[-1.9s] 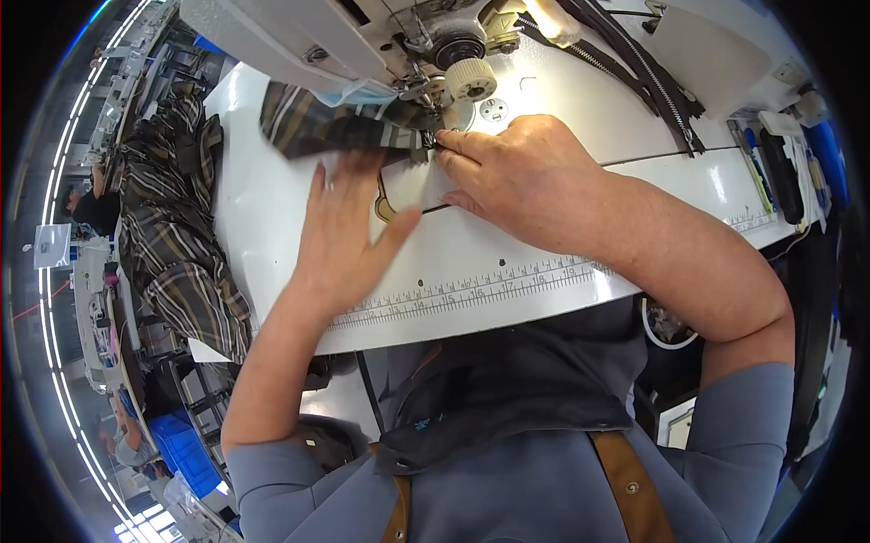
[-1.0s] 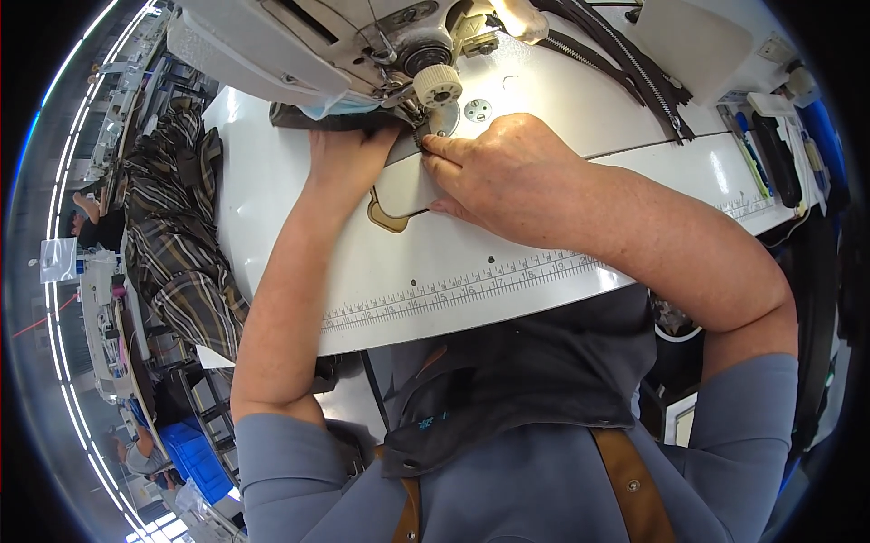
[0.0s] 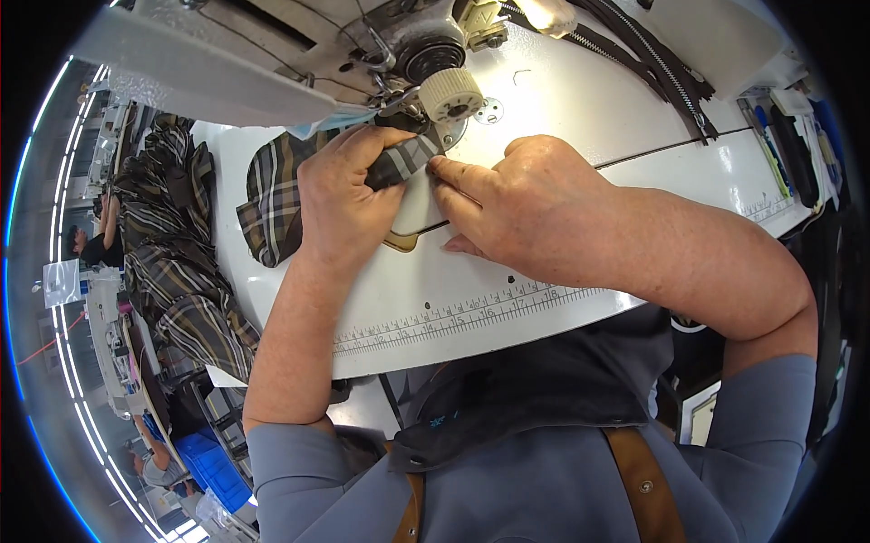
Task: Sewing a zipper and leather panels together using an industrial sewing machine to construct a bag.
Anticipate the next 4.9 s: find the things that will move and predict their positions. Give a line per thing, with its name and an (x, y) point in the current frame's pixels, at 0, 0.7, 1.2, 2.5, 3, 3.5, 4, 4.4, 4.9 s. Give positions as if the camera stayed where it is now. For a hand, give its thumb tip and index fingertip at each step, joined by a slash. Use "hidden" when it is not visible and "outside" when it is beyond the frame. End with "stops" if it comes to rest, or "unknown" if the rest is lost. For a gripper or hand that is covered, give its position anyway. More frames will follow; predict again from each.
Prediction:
left hand: (398, 173)/(404, 135) (412, 190)/(431, 153) (419, 186)/(432, 150) (403, 176)/(427, 138) (398, 171)/(425, 133) (407, 170)/(427, 138) (403, 169)/(425, 136) (391, 173)/(427, 133) (389, 186)/(430, 143)
right hand: (468, 229)/(469, 194) (472, 256)/(461, 196) (466, 253)/(482, 202) (485, 160)/(487, 147) (480, 157)/(483, 142) (477, 147)/(464, 124) (455, 65)/(475, 90) (479, 21)/(478, 52) (460, 24)/(461, 84)

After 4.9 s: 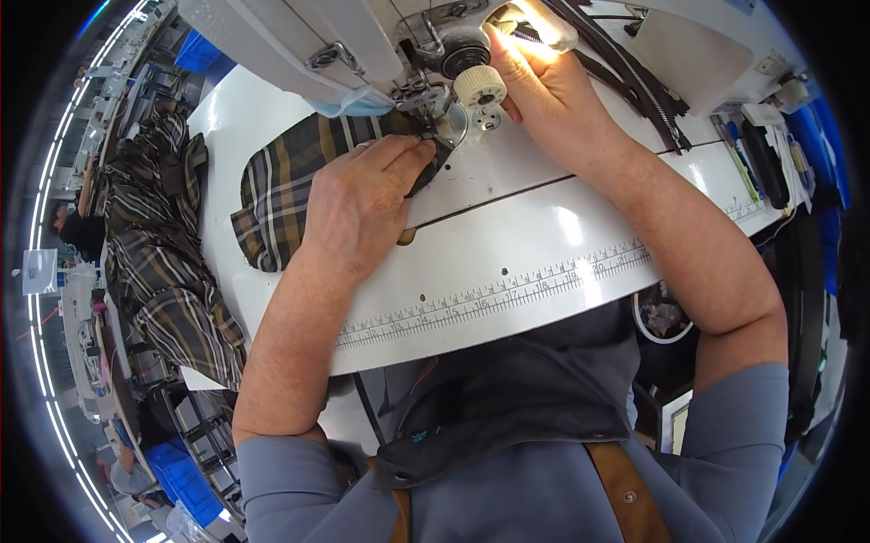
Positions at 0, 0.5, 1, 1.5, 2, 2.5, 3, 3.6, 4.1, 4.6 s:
dark zippered pouch with plaid lining: (307, 176) (267, 221) (286, 505) (403, 462) (423, 462) (411, 442) (412, 433) (367, 359) (453, 403) (462, 368)
left hand: (386, 186)/(429, 147) (362, 187)/(373, 154) (220, 447)/(211, 396) (340, 419)/(310, 394) (366, 413)/(328, 398) (353, 417)/(362, 387) (361, 409)/(376, 389) (213, 380)/(201, 365) (395, 378)/(397, 365) (396, 358)/(393, 354)
right hand: (476, 38)/(465, 94) (475, 97)/(475, 116) outside/(240, 494) (402, 429)/(369, 451) (406, 430)/(398, 393) (411, 416)/(399, 379) (424, 421)/(422, 377) (484, 267)/(443, 225) (464, 383)/(418, 305) (453, 344)/(444, 318)

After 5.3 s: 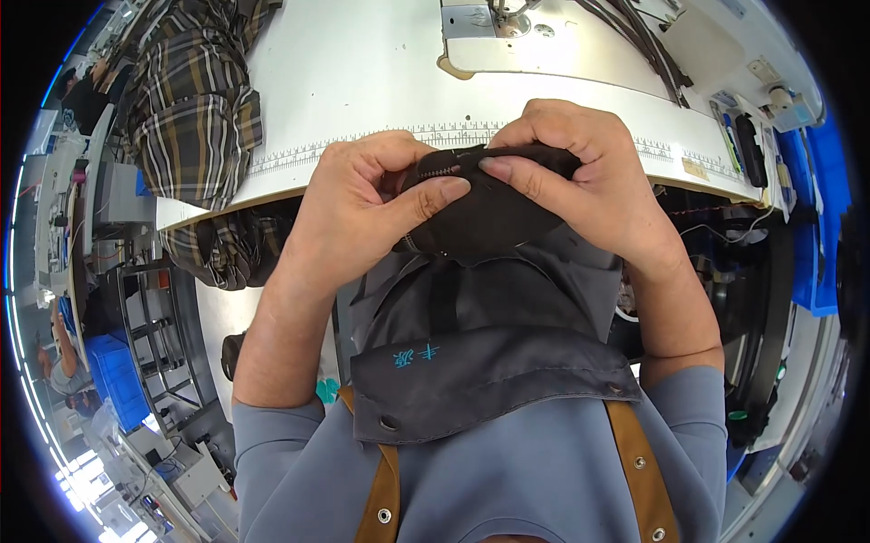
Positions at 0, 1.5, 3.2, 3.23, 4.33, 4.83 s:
dark zippered pouch with plaid lining: (483, 210) (493, 214) (478, 202) (478, 202) (478, 204) (460, 191)
left hand: (460, 190)/(449, 183) (474, 234)/(428, 221) (450, 152)/(442, 194) (453, 156)/(444, 193) (453, 199)/(443, 200) (439, 252)/(434, 223)
right hand: (497, 168)/(495, 154) (470, 180)/(485, 177) (464, 158)/(472, 175) (465, 158)/(472, 174) (461, 167)/(477, 179) (547, 100)/(531, 88)

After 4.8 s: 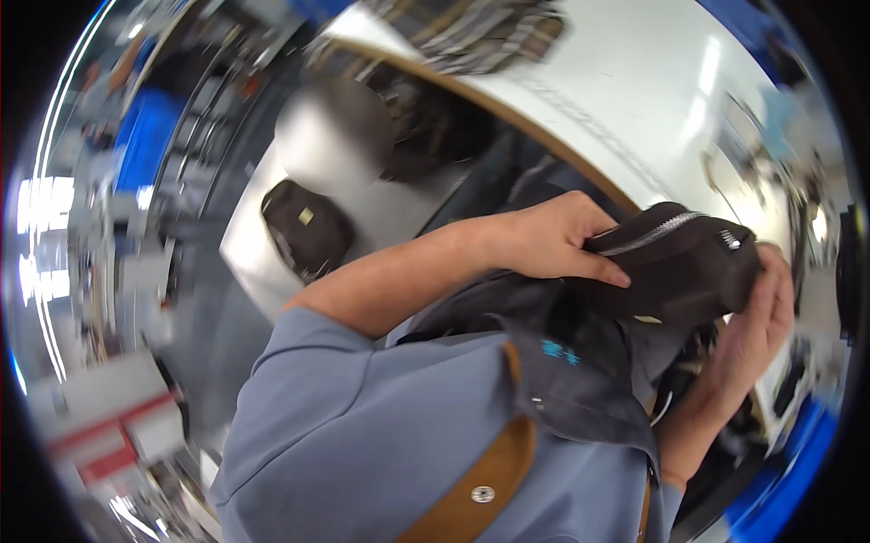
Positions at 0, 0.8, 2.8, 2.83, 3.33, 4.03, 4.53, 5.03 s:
dark zippered pouch with plaid lining: (666, 265) (312, 226) hidden hidden hidden hidden hidden hidden
dark pouch with plaid lining: hidden hidden (672, 173) (678, 176) (700, 161) (764, 193) stops
brown zipper with metal teeth: hidden hidden (803, 249) (803, 249) (789, 264) (731, 335) (728, 319) (708, 326)
left hand: (617, 290)/(617, 261) (289, 232)/(267, 239) (715, 139)/(719, 91) (716, 163)/(721, 104) (694, 230)/(734, 171) (690, 295)/(705, 263) (685, 227)/(710, 251) (694, 248)/(716, 267)
right hand: (761, 273)/(754, 252) (731, 238)/(728, 225) (770, 272)/(774, 267) (775, 274)/(781, 270) (773, 283)/(774, 283) (737, 414)/(737, 412) (728, 393)/(734, 382) (706, 299)/(690, 292)

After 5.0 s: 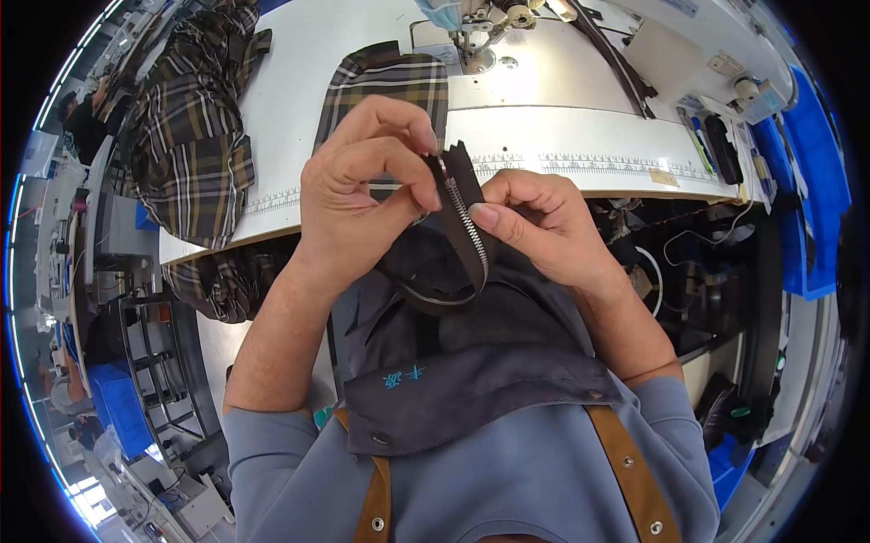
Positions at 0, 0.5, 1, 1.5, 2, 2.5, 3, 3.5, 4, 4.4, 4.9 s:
dark pouch with plaid lining: (385, 92) (385, 92) (385, 92) (381, 142) (415, 218) (417, 240) (417, 235) (411, 233) stops
brown zipper with metal teeth: (469, 244) (471, 200) (482, 195) (529, 176) (558, 162) (501, 172) (498, 172) (493, 175) (490, 180) (491, 182) (503, 179)
left hand: (427, 194)/(440, 191) (444, 193)/(464, 128) (473, 190)/(457, 168) (401, 51)/(376, 37) (430, 131)/(420, 125) (441, 172)/(432, 138) (439, 185)/(435, 154) unknown
right hand: (472, 216)/(467, 222) (491, 198)/(488, 218) (481, 225)/(476, 200) (539, 191)/(523, 199) (560, 163)/(550, 158) (497, 179)/(487, 162) (499, 183)/(490, 169) (494, 185)/(487, 172) (491, 191)/(484, 176) (494, 191)/(486, 178) (465, 202)/(478, 175)

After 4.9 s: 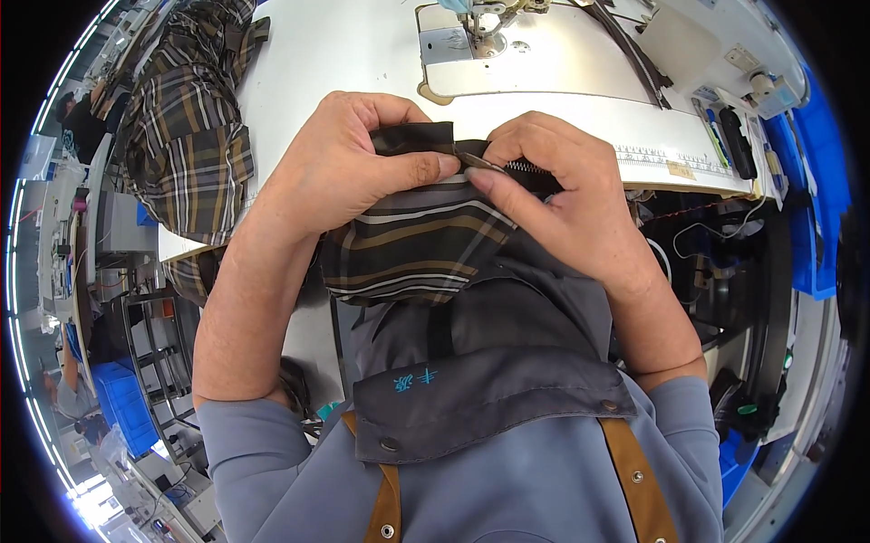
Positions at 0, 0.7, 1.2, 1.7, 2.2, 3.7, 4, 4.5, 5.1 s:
dark pouch with plaid lining: (416, 227) (424, 220) (426, 217) (425, 217) (419, 210) (363, 74) (364, 70) (368, 64) (387, 60)
brown zipper with metal teeth: (523, 170) (541, 172) (540, 173) (539, 173) (534, 169) (474, 154) (480, 145) (492, 141) (487, 141)
left hand: (451, 171)/(444, 157) (443, 174)/(439, 159) (441, 161)/(442, 155) (442, 165)/(435, 160) (436, 150)/(433, 142) (442, 85)/(447, 73) (439, 78)/(446, 58) (456, 56)/(457, 45) (448, 50)/(440, 34)
right hand: (481, 193)/(495, 164) (487, 179)/(512, 182) (487, 182)/(510, 186) (488, 181)/(516, 184) (490, 168)/(488, 137) (485, 103)/(472, 94) (483, 85)/(470, 76) (505, 74)/(485, 63) (499, 78)/(495, 71)

